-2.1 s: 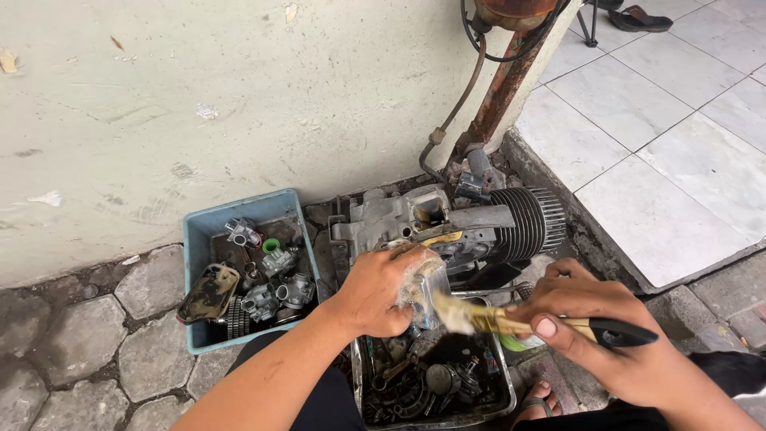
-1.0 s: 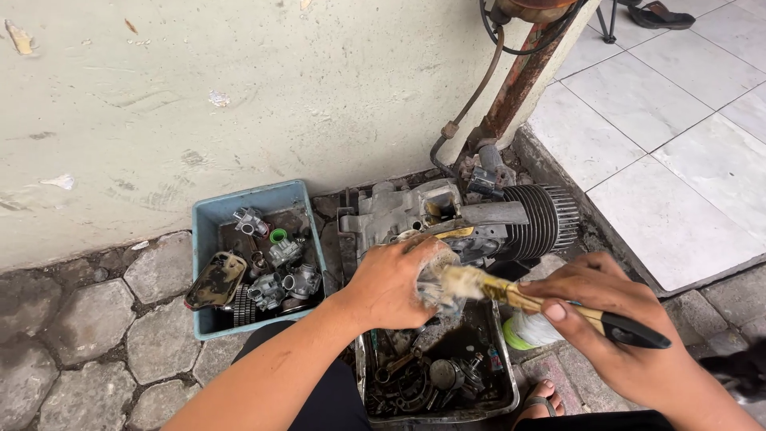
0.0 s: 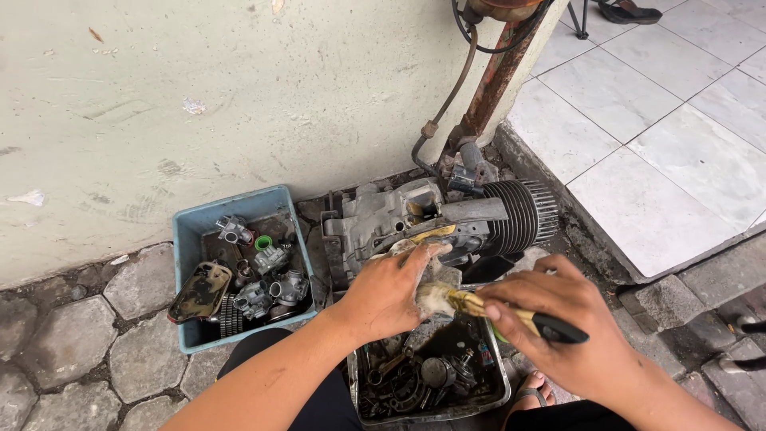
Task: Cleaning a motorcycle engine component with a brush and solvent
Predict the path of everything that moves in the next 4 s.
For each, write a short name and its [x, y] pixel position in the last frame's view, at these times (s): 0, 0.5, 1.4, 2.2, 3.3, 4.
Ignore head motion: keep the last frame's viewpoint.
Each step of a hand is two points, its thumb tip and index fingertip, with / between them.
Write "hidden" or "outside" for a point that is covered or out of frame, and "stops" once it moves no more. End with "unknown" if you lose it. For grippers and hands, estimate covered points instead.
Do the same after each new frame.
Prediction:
paintbrush with wooden, black-tipped handle: [512, 314] [517, 301] [542, 292] [509, 325] [517, 314] [546, 312]
boxy metal intake housing with blue gasket: [436, 290] [437, 297] [430, 286] [426, 259] [416, 239] [410, 248]
left hand: [441, 306]/[445, 246] [426, 316]/[453, 252] [425, 306]/[433, 258] [398, 245]/[421, 233] [390, 227]/[394, 209] [400, 257]/[399, 238]
right hand: [485, 316]/[479, 302] [501, 303]/[486, 286] [518, 284]/[525, 297] [499, 349]/[473, 317] [504, 327]/[486, 304] [542, 308]/[516, 294]

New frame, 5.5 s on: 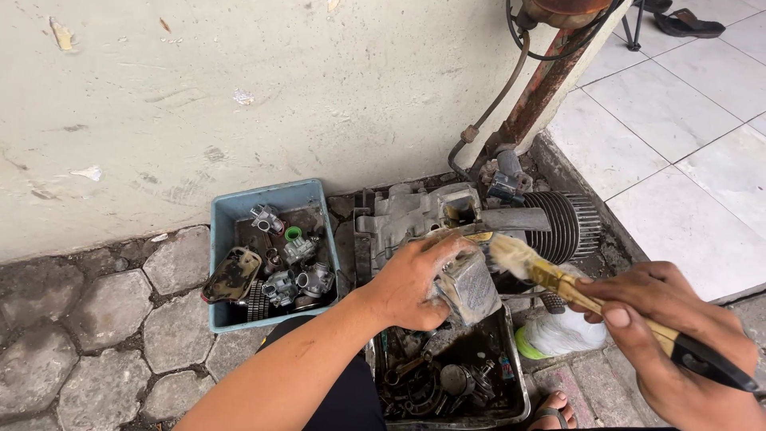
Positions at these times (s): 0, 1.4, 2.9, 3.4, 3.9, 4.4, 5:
paintbrush with wooden, black-tipped handle: [616, 314] [625, 322] [590, 329] [568, 356] [499, 392] [514, 328] [309, 319]
boxy metal intake housing with blue gasket: [467, 287] [464, 270] [452, 257] [446, 253] [410, 245] [365, 231] hidden
left hand: [442, 307]/[477, 249] [455, 294]/[460, 243] [445, 261]/[447, 253] [430, 256]/[457, 243] [397, 246]/[438, 235] [373, 272]/[347, 218] [278, 303]/[290, 285]
right hand: [608, 303]/[589, 280] [613, 320]/[599, 304] [575, 346]/[551, 314] [557, 375]/[517, 343] [481, 404]/[468, 376] [526, 359]/[498, 317] [295, 331]/[292, 318]

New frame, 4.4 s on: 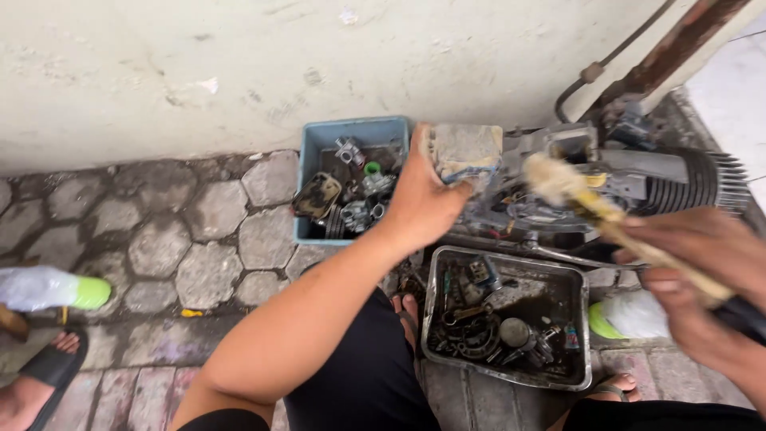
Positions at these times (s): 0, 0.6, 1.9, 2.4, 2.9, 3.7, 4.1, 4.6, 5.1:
paintbrush with wooden, black-tipped handle: [646, 249] [391, 241] [381, 188] [384, 154] outside outside outside outside outside
boxy metal intake housing with blue gasket: [464, 157] hidden [324, 228] stops
silver carburetor body: [385, 212] [385, 212] [376, 213] [372, 180] [504, 59] [645, 208] [638, 208] [607, 211] [603, 215]
left hand: [476, 188]/[457, 131] [356, 229]/[368, 216] [353, 205]/[355, 201] [352, 152]/[345, 162] [469, 23]/[506, 31] [667, 241]/[664, 172] [670, 241]/[678, 170] [604, 246]/[639, 169] [591, 252]/[638, 165]
right hand: [658, 280]/[625, 240] [377, 248]/[374, 237] [371, 225]/[376, 203] [359, 179]/[374, 165] [457, 21]/[526, 0] outside outside outside outside

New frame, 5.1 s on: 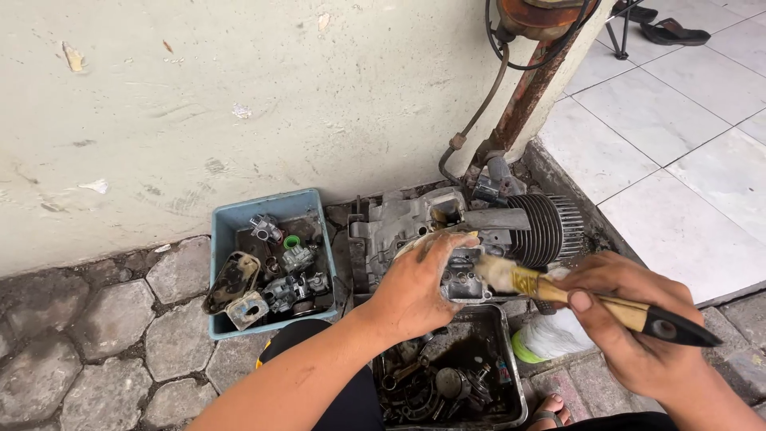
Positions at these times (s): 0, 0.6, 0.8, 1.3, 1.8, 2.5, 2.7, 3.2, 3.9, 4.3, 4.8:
paintbrush with wooden, black-tipped handle: [592, 303] [549, 299] [546, 305] [546, 299] [550, 323] [580, 292] [578, 303] [558, 325] [540, 325] [544, 333] [593, 303]
left hand: [459, 309]/[472, 235] [447, 301]/[474, 232] [445, 308]/[476, 237] [445, 306]/[474, 234] [457, 299]/[465, 239] [460, 305]/[464, 237] [448, 303]/[470, 236] [462, 293]/[461, 233] [453, 305]/[468, 238] [453, 301]/[461, 244] [458, 292]/[465, 222]
right hand: [575, 297]/[569, 290] [533, 308]/[526, 288] [529, 314]/[517, 292] [535, 305]/[531, 298] [529, 315]/[525, 312] [567, 315]/[559, 284] [564, 305]/[563, 297] [544, 330]/[536, 314] [519, 335]/[510, 314] [526, 333]/[512, 314] [570, 306]/[572, 301]

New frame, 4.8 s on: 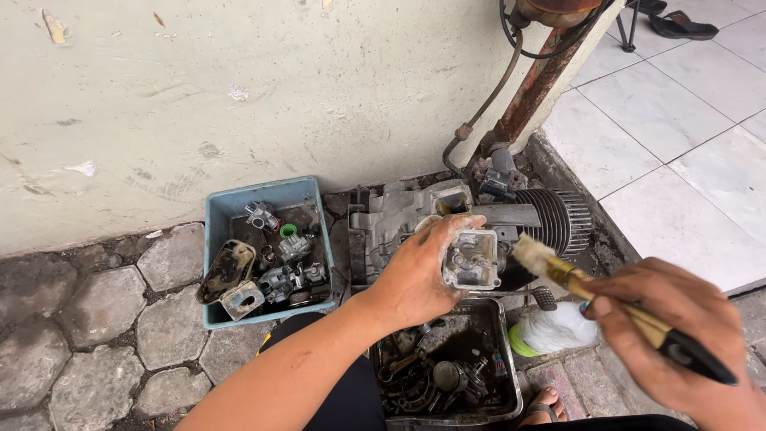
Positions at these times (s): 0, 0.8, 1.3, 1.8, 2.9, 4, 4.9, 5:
paintbrush with wooden, black-tipped handle: [620, 309] [614, 303] [582, 313] [556, 314] [656, 287] [609, 285] [616, 275] [594, 275]
silver carburetor body: [470, 259] [465, 253] [468, 255] [459, 242] [455, 229] [469, 254] [476, 257] [467, 247]
left hand: [470, 290]/[480, 217] [483, 287]/[479, 218] [469, 259]/[466, 223] [456, 231]/[451, 212] [431, 224]/[426, 198] [431, 237]/[445, 212] [482, 289]/[488, 245] [462, 260]/[487, 236]
right hand: [595, 311]/[597, 305] [603, 305]/[598, 290] [571, 334]/[561, 308] [541, 326]/[521, 299] [651, 297]/[634, 277] [632, 292]/[593, 270] [631, 288]/[604, 255] [595, 285]/[573, 255]

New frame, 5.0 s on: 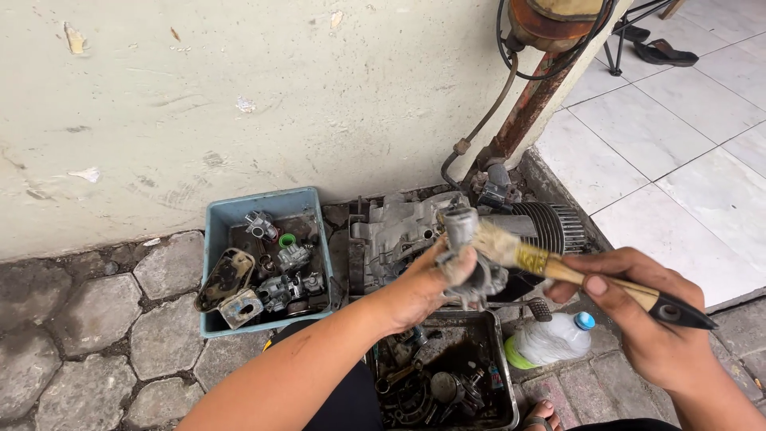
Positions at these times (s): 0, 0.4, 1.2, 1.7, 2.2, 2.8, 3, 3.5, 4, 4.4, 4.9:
paintbrush with wooden, black-tipped handle: [589, 280] [614, 305] [559, 322] [539, 320] [525, 317] [573, 333] [618, 337] [614, 276] [601, 259] [595, 268] [604, 259]
silver carburetor body: [469, 254] [472, 264] [450, 244] [463, 249] [472, 257] [469, 252] [472, 252] [454, 256] [463, 251] [473, 253] [460, 243]
left hand: [466, 265]/[487, 245] [494, 302]/[494, 244] [449, 244]/[430, 224] [466, 246]/[472, 230] [480, 260]/[469, 231] [473, 247]/[432, 221] [478, 246]/[467, 217] [456, 239]/[435, 225] [475, 279]/[465, 232] [462, 256]/[477, 237] [450, 228]/[473, 232]
right hand: [590, 289]/[569, 262] [605, 300]/[594, 284] [547, 335]/[544, 314] [513, 323]/[507, 296] [503, 319]/[505, 307] [553, 334]/[558, 327] [610, 320]/[623, 329] [647, 280]/[615, 268] [617, 256]/[591, 252] [607, 267]/[584, 257] [601, 251]/[594, 245]

